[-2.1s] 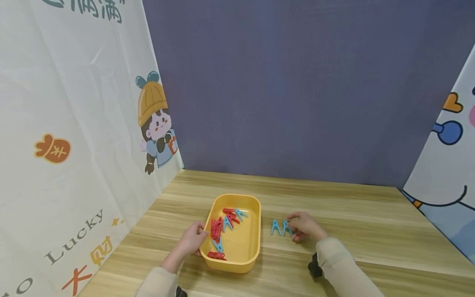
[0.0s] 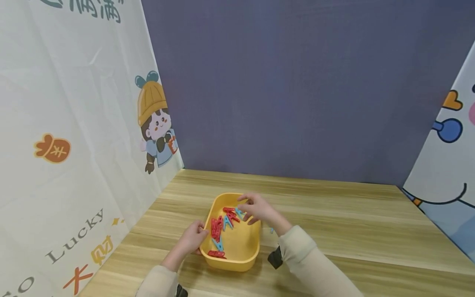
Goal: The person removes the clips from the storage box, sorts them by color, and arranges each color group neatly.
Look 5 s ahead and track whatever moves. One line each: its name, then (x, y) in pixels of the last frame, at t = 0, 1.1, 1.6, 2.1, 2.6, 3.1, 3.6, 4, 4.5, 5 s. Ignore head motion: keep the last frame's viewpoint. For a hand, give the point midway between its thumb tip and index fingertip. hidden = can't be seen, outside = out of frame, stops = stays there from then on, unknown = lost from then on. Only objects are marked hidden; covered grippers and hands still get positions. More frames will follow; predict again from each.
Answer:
blue clothespin: (219, 244) (219, 244) (219, 244) (219, 244) (217, 245) (215, 247) (211, 248) (213, 242) (220, 236) (227, 232)
right hand: (239, 204) (223, 222) (218, 236) (217, 242) (217, 243) (213, 244) (210, 245) (213, 243) (221, 239) (229, 234)

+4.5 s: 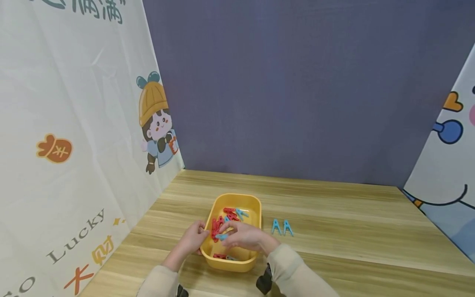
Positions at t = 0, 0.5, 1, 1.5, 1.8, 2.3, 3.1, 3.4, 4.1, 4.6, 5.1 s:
blue clothespin: (221, 237) (228, 232) (233, 226) (240, 217) (246, 214) (259, 209) (276, 205) (283, 204) (290, 206) (295, 209) (297, 213)
right hand: (222, 240) (230, 235) (235, 228) (243, 218) (249, 214) (261, 208) (281, 203) (286, 202) (295, 202) (300, 204) (301, 212)

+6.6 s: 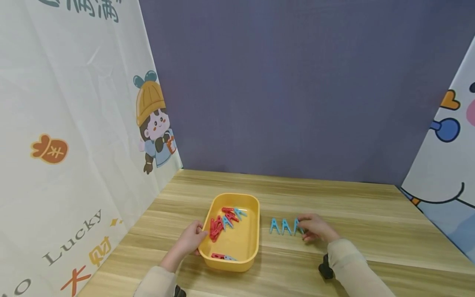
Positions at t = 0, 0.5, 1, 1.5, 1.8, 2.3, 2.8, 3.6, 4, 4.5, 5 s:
right hand: (301, 225) (301, 226) (302, 224) (299, 212) (295, 204) (283, 198) (267, 199) (240, 219) (232, 231) (225, 244) (223, 255)

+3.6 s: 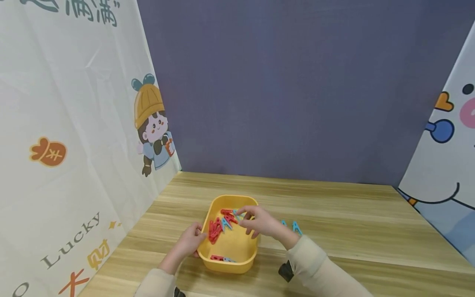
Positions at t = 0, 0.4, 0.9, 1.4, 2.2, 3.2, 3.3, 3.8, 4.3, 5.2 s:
blue clothespin: (228, 259) (228, 259) (228, 259) (228, 259) (224, 259) (225, 250) (225, 249) (232, 238) (242, 228) (262, 215)
right hand: (238, 220) (230, 233) (223, 245) (222, 257) (223, 261) (223, 248) (223, 246) (231, 235) (241, 225) (261, 214)

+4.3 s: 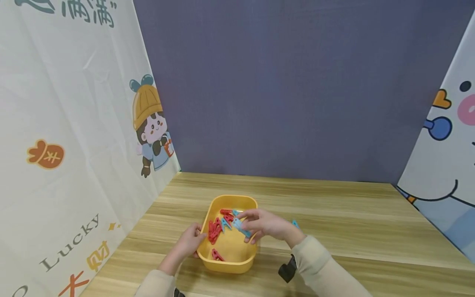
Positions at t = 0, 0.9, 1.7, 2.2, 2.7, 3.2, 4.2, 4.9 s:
blue clothespin: (242, 228) (261, 215) (279, 210) (286, 210) (289, 211) (293, 210) (305, 212) (306, 215)
right hand: (240, 224) (260, 214) (280, 208) (287, 210) (293, 211) (298, 212) (305, 211) (310, 211)

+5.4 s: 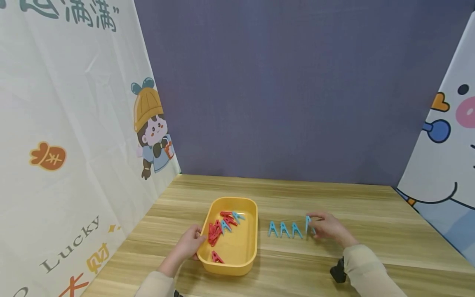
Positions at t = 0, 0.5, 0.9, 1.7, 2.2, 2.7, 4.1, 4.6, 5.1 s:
right hand: (311, 221) (313, 227) (312, 228) (311, 210) (286, 191) (258, 193) (223, 226) (229, 231) (229, 229)

